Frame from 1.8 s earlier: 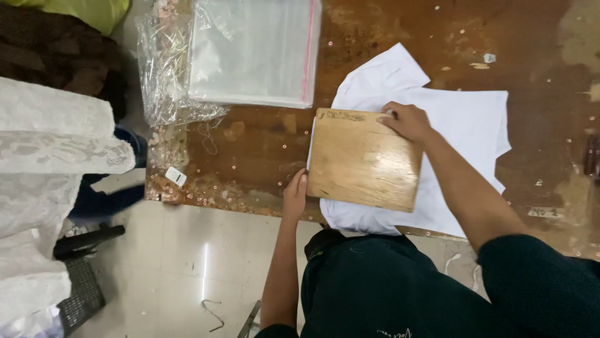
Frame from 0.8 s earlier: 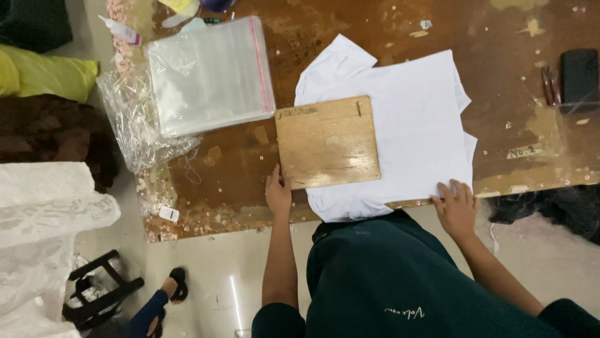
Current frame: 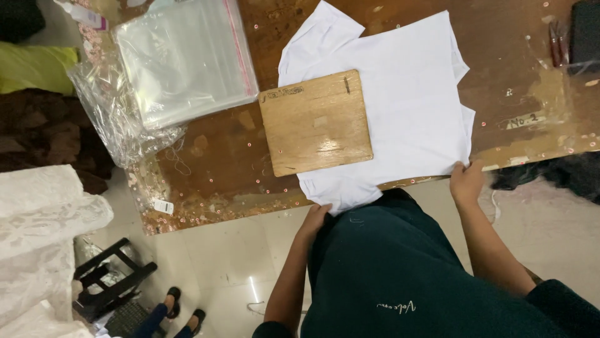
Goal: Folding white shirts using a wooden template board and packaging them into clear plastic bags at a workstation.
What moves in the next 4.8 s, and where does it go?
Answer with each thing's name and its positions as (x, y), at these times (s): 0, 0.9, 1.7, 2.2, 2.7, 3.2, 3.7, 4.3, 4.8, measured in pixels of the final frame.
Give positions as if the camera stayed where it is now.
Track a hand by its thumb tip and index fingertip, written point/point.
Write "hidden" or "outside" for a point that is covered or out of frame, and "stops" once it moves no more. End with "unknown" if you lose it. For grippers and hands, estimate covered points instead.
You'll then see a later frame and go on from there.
white short-sleeved shirt: (380, 113) (384, 96) (380, 90) (383, 93) (394, 86) (394, 78) (391, 78) (390, 103) (386, 105)
left hand: (334, 201)/(331, 204) (334, 167)/(332, 150) (333, 161)/(331, 145) (334, 164)/(332, 147) (347, 155)/(346, 139) (314, 77)/(312, 78) (322, 20)/(312, 20) (327, 122)/(331, 119) (327, 89)/(313, 72)
right hand: (462, 164)/(469, 165) (399, 161)/(398, 140) (449, 116)/(453, 115) (459, 115)/(478, 121) (471, 110)/(491, 103) (460, 33)/(465, 27) (433, 15)/(433, 9) (451, 77)/(455, 69) (434, 60)/(452, 41)

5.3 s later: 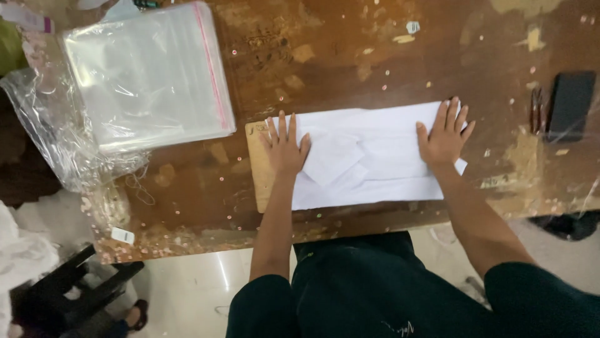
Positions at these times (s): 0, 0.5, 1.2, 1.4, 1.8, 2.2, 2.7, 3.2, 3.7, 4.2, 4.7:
wooden template board: (261, 167) (261, 167) (261, 167) (261, 167) (259, 166) (259, 149) (378, 198) (384, 190) (422, 185) (477, 103) (457, 47)
white short-sleeved shirt: (367, 157) (365, 154) (333, 159) (309, 170) (305, 171) (297, 174) (334, 165) (342, 161) (341, 150) (347, 159) (346, 160)
left hand: (308, 136)/(293, 115) (399, 191)/(399, 171) (379, 211)/(378, 200) (295, 213)/(296, 199) (287, 220)/(285, 217) (264, 223)/(261, 224) (335, 233)/(331, 217) (316, 165)/(308, 146) (320, 152)/(308, 133) (322, 161)/(301, 146) (353, 202)/(318, 197)
right hand: (417, 125)/(445, 103) (445, 124)/(458, 101) (368, 106)/(365, 102) (277, 118)/(282, 122) (286, 119)/(279, 105) (297, 130)/(301, 121) (394, 154)/(381, 151) (395, 195)/(393, 192) (469, 207)/(467, 210) (499, 149)/(494, 145) (374, 142)/(384, 119)

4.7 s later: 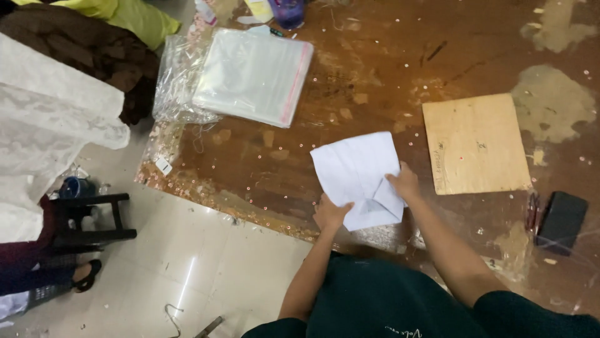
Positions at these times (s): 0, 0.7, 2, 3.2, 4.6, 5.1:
white short-sleeved shirt: (359, 178) (340, 151) (371, 169) (394, 202) (378, 168) (375, 158)
clear plastic bag: hidden hidden (321, 152) (341, 162) (370, 176) (370, 168)
left hand: (352, 205)/(326, 195) (367, 204)/(361, 187) (334, 198)/(331, 197) (368, 189)/(383, 192) (351, 203)/(344, 189) (357, 176)/(353, 170)
right hand: (386, 175)/(400, 163) (353, 177)/(361, 180) (392, 205)/(400, 208) (392, 223)/(393, 217) (364, 206)/(381, 189) (385, 202)/(407, 188)

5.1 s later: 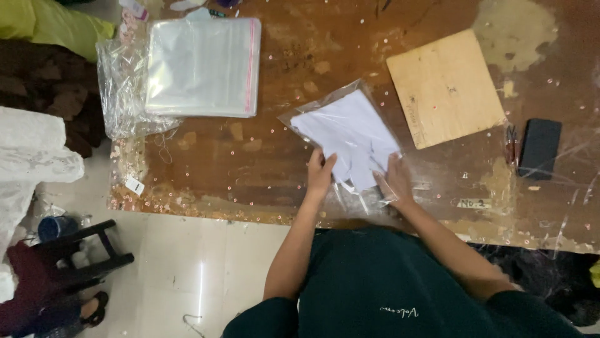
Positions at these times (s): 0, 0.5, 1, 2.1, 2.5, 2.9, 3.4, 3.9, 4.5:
white short-sleeved shirt: (349, 139) (335, 133) (318, 131) (318, 131) (318, 131) (318, 131) (318, 131) (318, 131) (326, 142)
clear plastic bag: (349, 143) (344, 142) (330, 130) (332, 136) (327, 136) (328, 137) (326, 137) (334, 139) (334, 140)
thin clear adhesive backing strip: hidden hidden hidden (321, 209) (565, 183) (491, 179) (450, 173) stops
left hand: (337, 155)/(332, 150) (342, 199)/(321, 187) (325, 191)/(311, 181) (321, 198)/(327, 199) (296, 198)/(304, 199) (291, 204)/(291, 188) (304, 206)/(302, 203) (300, 184)/(296, 188) (328, 201)/(327, 180)
right hand: (372, 174)/(391, 154) (381, 193)/(380, 185) (373, 178)/(379, 166) (332, 215)/(334, 212) (596, 200)/(589, 197) (468, 176)/(481, 168) (384, 177)/(381, 176) (390, 165)/(393, 163) (369, 190)/(368, 168)

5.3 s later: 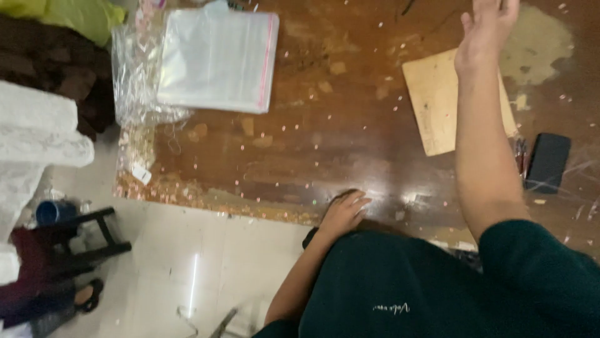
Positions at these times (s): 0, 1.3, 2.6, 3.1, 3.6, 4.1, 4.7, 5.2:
white short-sleeved shirt: hidden hidden outside outside outside outside (417, 187) (364, 187)
left hand: (364, 213)/(370, 201) (372, 275)/(391, 269) outside outside outside outside/(422, 336) (321, 221)/(321, 225) (317, 198)/(312, 180)
right hand: outside (378, 269)/(392, 263) outside outside outside outside (366, 159)/(367, 142) (385, 207)/(395, 190)

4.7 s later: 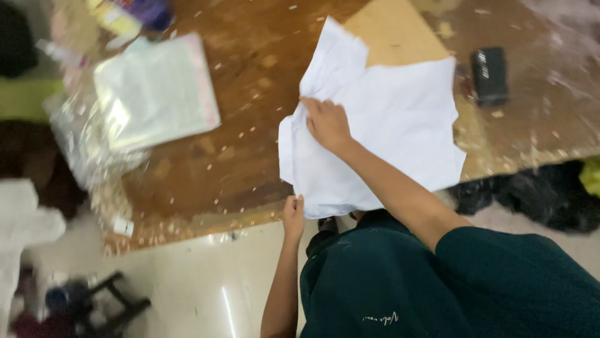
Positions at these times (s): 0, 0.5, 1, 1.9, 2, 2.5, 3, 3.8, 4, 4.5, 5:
wooden template board: (396, 36) (396, 36) (396, 36) (396, 36) (396, 36) (396, 36) (396, 49) outside (326, 43) (287, 155) (288, 153)
white short-sleeved shirt: (375, 131) (330, 151) (333, 140) stops
left hand: (300, 196)/(302, 201) (288, 177)/(277, 162) (292, 149)/(281, 137) (290, 147)/(279, 134) (289, 147)/(279, 135) (295, 143)/(287, 130) (297, 135)/(289, 120) (284, 195)/(274, 180) (261, 195)/(255, 185) (239, 195)/(231, 187) (236, 192)/(231, 186)
right hand: (312, 119)/(305, 103) (352, 160)/(356, 142) (396, 137)/(402, 120) (527, 258)/(539, 255) (514, 257)/(535, 257) (345, 154)/(352, 136) (425, 61)/(442, 52) outside (373, 11)/(370, 12) (286, 116)/(285, 110) (328, 195)/(325, 184)

